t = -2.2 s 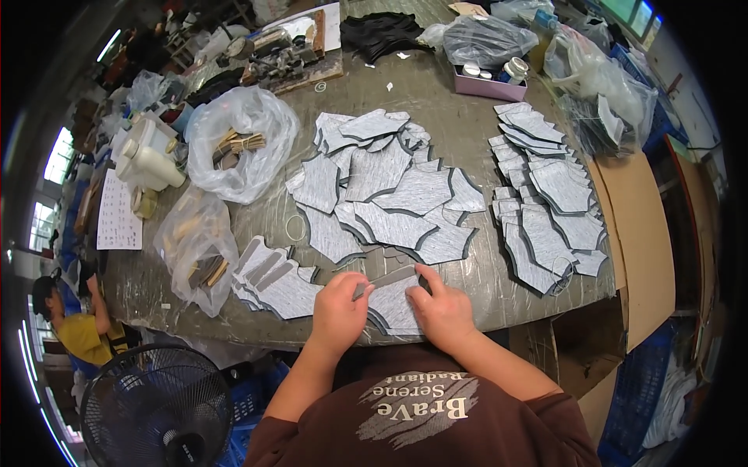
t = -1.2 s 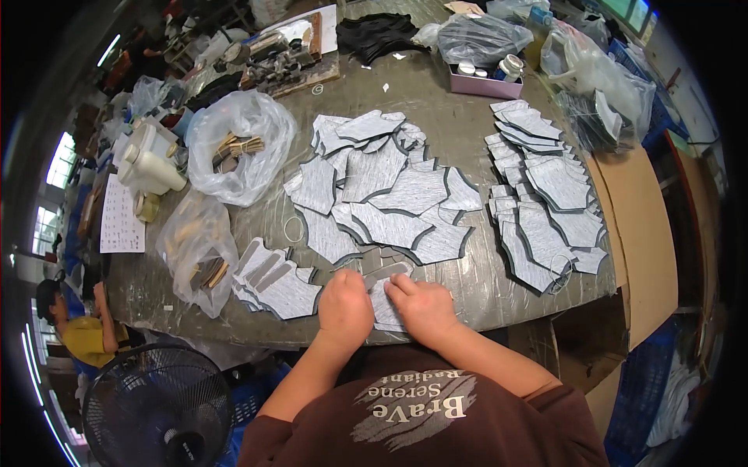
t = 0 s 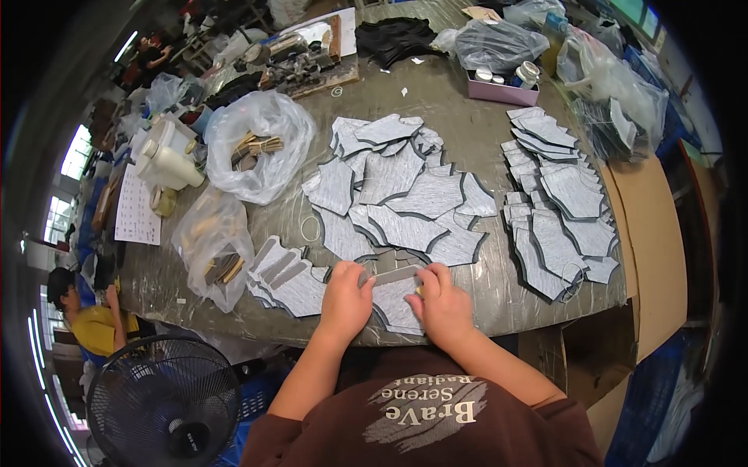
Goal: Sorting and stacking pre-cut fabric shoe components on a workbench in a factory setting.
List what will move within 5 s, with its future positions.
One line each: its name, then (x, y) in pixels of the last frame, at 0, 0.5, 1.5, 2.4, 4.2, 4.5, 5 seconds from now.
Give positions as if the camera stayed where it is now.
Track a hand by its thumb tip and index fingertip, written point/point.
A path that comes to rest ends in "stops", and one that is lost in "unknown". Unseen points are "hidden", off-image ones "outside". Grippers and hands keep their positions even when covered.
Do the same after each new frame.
grey fabric shoe piece: (394, 304) (400, 303) (405, 307) (282, 271) stops
grey fabric shoe piece: (408, 229) (408, 229) (408, 229) (404, 228) (407, 299) stops
dark grey adhesive strip: (395, 276) (397, 293) hidden (262, 265) stops
left hand: (369, 280)/(361, 277) (374, 313)/(375, 307) (374, 329)/(381, 318) (320, 305)/(309, 284) (411, 332)/(427, 316) (397, 319)/(396, 282) (384, 301)/(388, 275)
right hand: (410, 301)/(419, 265) (418, 299)/(422, 270) (416, 306)/(420, 286) (421, 254)/(426, 228) (618, 295)/(621, 286) (400, 305)/(399, 306) (497, 358)/(497, 350)

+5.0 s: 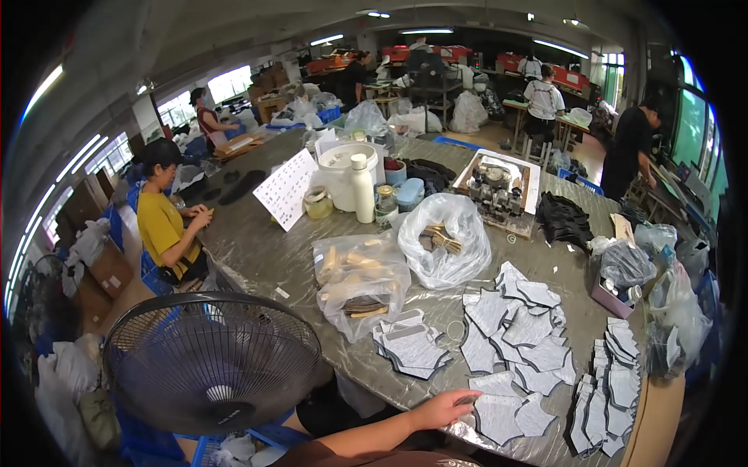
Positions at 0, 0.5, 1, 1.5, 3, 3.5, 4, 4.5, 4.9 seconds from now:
grey fabric shoe piece: (498, 417) (498, 417) (498, 417) (498, 417) (498, 417) (482, 421) stops
bundle of adhesive strips: hidden (466, 390) (476, 407) (469, 416) (445, 422) (441, 399) (454, 397) (456, 399) (464, 402)
dark grey adhesive strip: hidden hidden hidden hidden (476, 432) (475, 412) (484, 409) stops
left hand: (473, 409)/(484, 393) (476, 396)/(488, 390) (479, 418)/(496, 404) (470, 429)/(486, 409) (455, 431)/(458, 424) (453, 408)/(452, 405) (464, 405)/(464, 405) (466, 406)/(462, 407) (461, 403)/(461, 396)
right hand: outside outside (506, 444)/(504, 443) (476, 423)/(475, 427) (490, 437)/(496, 431) (485, 438)/(492, 424) (484, 437)/(491, 424) (485, 438)/(491, 427) (489, 433)/(499, 421)

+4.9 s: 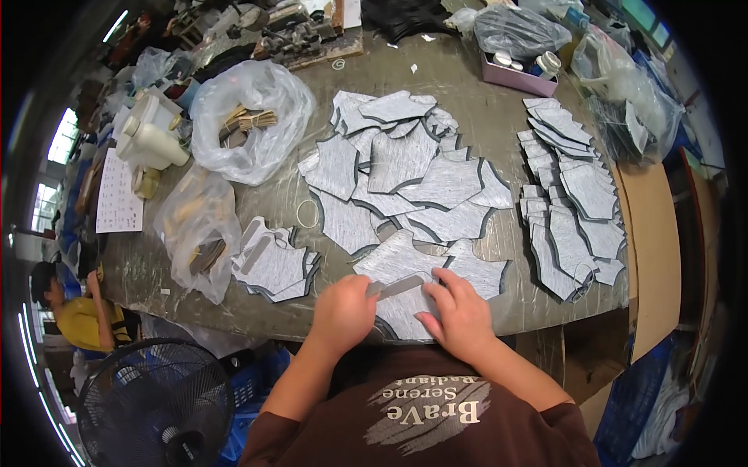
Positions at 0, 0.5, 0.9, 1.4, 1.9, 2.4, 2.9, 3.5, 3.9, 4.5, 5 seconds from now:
grey fabric shoe piece: (404, 308) (292, 275) stops
grey fabric shoe piece: (396, 257) (397, 293) (395, 286) (395, 286) (395, 286) (395, 286) (391, 300) (392, 304) (393, 306) (395, 305) (401, 305)
bundle of adhesive strips: (366, 297) (376, 301) (385, 305) (390, 303) (343, 288) (342, 290) (323, 294) (344, 286) (347, 287) hidden hidden
dark grey adhesive strip: (400, 286) (276, 258) stops
dark grey adhesive strip: hidden hidden hidden hidden (375, 298) (384, 296) (368, 278) (386, 282) (385, 284) (389, 279) hidden
left hand: (368, 296)/(363, 288) (264, 275)/(259, 266) (379, 303)/(385, 285) (393, 306)/(394, 287) (353, 285)/(361, 286) (355, 289)/(361, 284) (347, 296)/(343, 295) (364, 291)/(361, 290) (365, 291)/(361, 293) (361, 292)/(356, 288) (380, 332)/(388, 326)
right hand: (424, 316)/(426, 298) (424, 323)/(420, 308) (396, 313)/(396, 312) (396, 315)/(399, 319) (419, 291)/(421, 298) (401, 311)/(407, 299) (410, 288)/(407, 275) (421, 310)/(414, 298) (422, 311)/(416, 300) (424, 304)/(418, 291) (426, 288)/(427, 273)

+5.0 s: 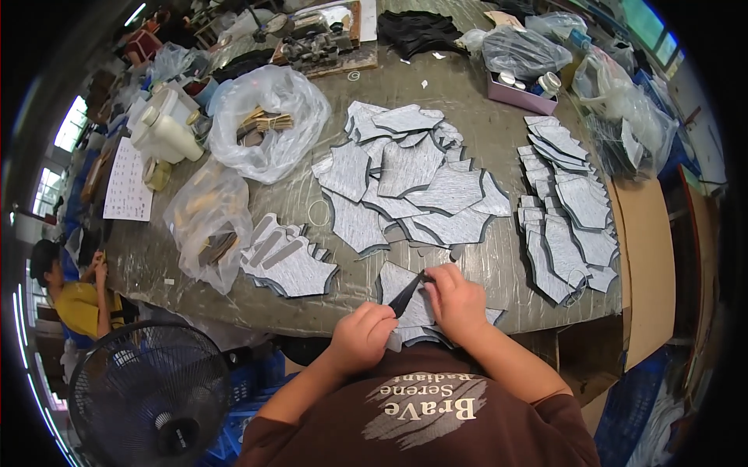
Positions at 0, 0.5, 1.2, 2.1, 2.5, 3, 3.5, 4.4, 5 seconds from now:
grey fabric shoe piece: (406, 301) (417, 312) (404, 312) (300, 273) stops
grey fabric shoe piece: (395, 279) (395, 279) (395, 279) (395, 279) (395, 279) (395, 279) (395, 279) (395, 279) (400, 314)
grey fabric shoe piece: (491, 315) (491, 315) (491, 315) (491, 315) (491, 315) (491, 315) (491, 315) (434, 312) (471, 293)
bundle of adhesive strips: hidden hidden hidden (371, 299) (394, 302) (394, 307) (368, 292) (338, 288) (349, 286)
dark grey adhesive strip: hidden hidden (388, 300) (281, 260) stops
dark grey adhesive strip: hidden hidden hidden hidden hidden hidden (398, 306) (383, 291) (391, 289)
left hand: (383, 329)/(392, 322) (389, 344)/(401, 340) (364, 324)/(357, 311) (357, 296)/(374, 280) (392, 309)/(399, 287) (388, 298)/(409, 292) (358, 277)/(376, 275) (356, 293)/(354, 289) (366, 294)/(367, 293)
right hand: (429, 289)/(430, 275) (431, 272)/(433, 269) (426, 280)/(425, 277) (402, 302)/(400, 297) (404, 313)/(403, 310) (407, 306)/(404, 312) (422, 292)/(428, 294) (436, 298)/(441, 295) (422, 322)/(420, 312)

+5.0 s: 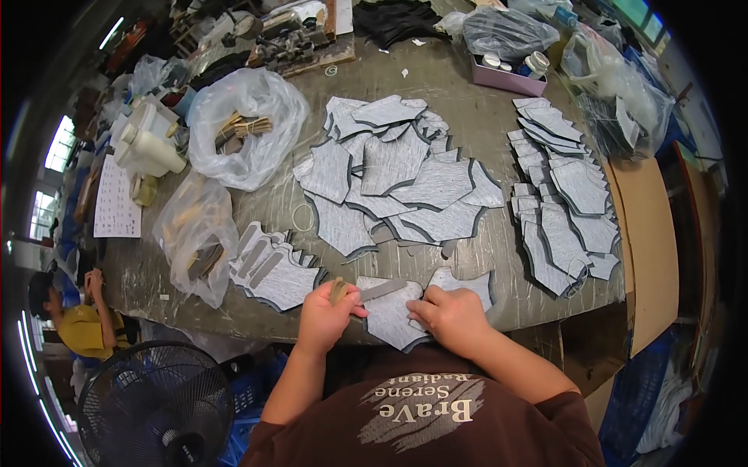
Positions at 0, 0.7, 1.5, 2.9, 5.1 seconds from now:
grey fabric shoe piece: (392, 315) (401, 315) (397, 311) (349, 300) (276, 276)
grey fabric shoe piece: (465, 288) (477, 264) (469, 275) (466, 279) (412, 305)
dark grey adhesive strip: (382, 290) (395, 294) (393, 289) (331, 276) (259, 256)
left hand: (357, 297)/(357, 295) (367, 303)/(367, 305) (366, 295)/(363, 297) (302, 292)/(294, 289) (366, 286)/(358, 287)
right hand: (416, 322)/(413, 311) (446, 311)/(442, 302) (424, 322)/(417, 307) (476, 288)/(471, 269) (473, 266)/(477, 272)

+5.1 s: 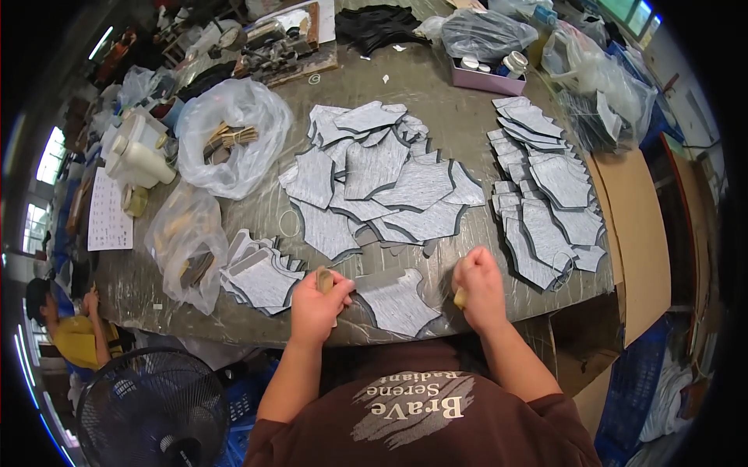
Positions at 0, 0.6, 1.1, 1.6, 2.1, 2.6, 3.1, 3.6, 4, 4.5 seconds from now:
grey fabric shoe piece: (399, 305) (393, 306) (392, 307) (292, 285) (279, 274) stops
grey fabric shoe piece: (418, 187) (418, 187) (418, 187) (417, 182) (411, 271) (408, 274) (408, 274) (408, 274) (402, 283) (397, 290)
bundle of adhesive strips: (324, 280) (341, 275) (350, 277) (361, 287) (373, 298) (386, 311) (389, 314) (359, 292) (334, 273) (349, 273)
dark grey adhesive strip: (376, 280) (390, 279) (388, 278) (272, 266) (259, 259) stops
dark grey adhesive strip: hidden hidden hidden hidden hidden hidden hidden (387, 316) (379, 264) (394, 271)
yellow backing paper: hidden hidden hidden hidden hidden hidden hidden (417, 326) (423, 280) (415, 300)
left hand: (353, 288)/(345, 289) (363, 282)/(355, 284) (360, 280)/(353, 282) (255, 282)/(248, 283) (355, 303)/(365, 285) (392, 324)/(401, 292) (395, 325)/(403, 293) (396, 322)/(395, 309) (354, 275)/(349, 276) (368, 280)/(364, 279)
right hand: (457, 264)/(461, 270) (415, 307)/(412, 295) (419, 307)/(414, 295) (433, 241)/(420, 222) (423, 315)/(415, 296) (400, 315)/(398, 314) (399, 318)/(397, 320) (400, 315)/(399, 319) (430, 267)/(431, 266) (416, 296)/(415, 286)

